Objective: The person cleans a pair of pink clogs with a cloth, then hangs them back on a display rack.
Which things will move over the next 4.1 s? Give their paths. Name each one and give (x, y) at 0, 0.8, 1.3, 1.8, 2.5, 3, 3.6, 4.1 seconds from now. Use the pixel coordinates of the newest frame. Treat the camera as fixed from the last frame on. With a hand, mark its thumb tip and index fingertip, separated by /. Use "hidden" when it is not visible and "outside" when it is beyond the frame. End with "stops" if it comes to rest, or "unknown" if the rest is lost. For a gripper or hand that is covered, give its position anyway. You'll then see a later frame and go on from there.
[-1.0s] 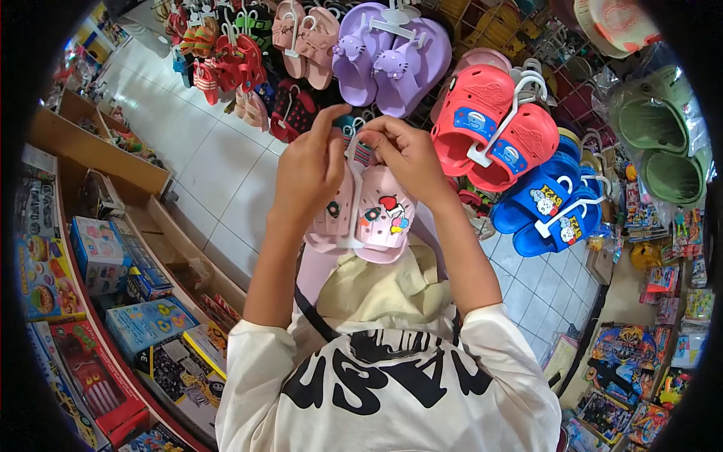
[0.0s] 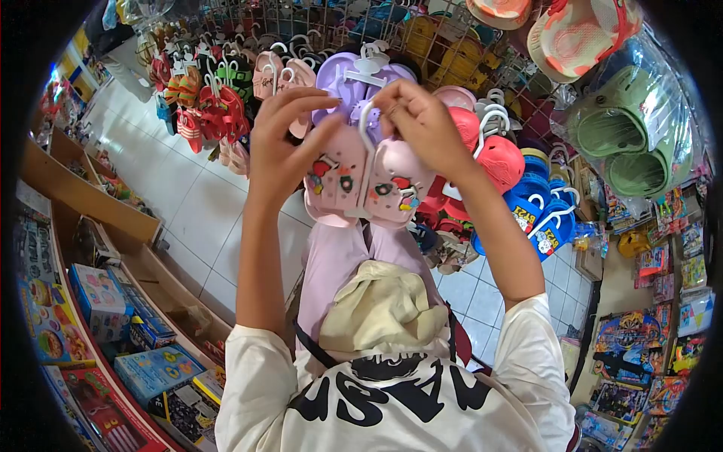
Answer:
pair of pink clogs with charms: (366, 179) (271, 122) (283, 8) outside (345, 22) (353, 37) (388, 44) (379, 42)
pair of purple cat sandals: (361, 90) (365, 101) (360, 101) (366, 114) (364, 113) (362, 116) (362, 110) (356, 107)
left hand: (336, 116)/(329, 108) (261, 92)/(257, 82) outside outside (351, 1)/(342, 2) (373, 26)/(366, 24) (394, 37)/(396, 34) (364, 41)/(366, 40)
right hand: (379, 103)/(373, 108) (353, 72)/(378, 34) (348, 66)/(373, 48) (358, 71)/(369, 59) (361, 75)/(369, 61) (358, 74)/(367, 55) (365, 86)/(378, 48) (375, 73)/(393, 51)

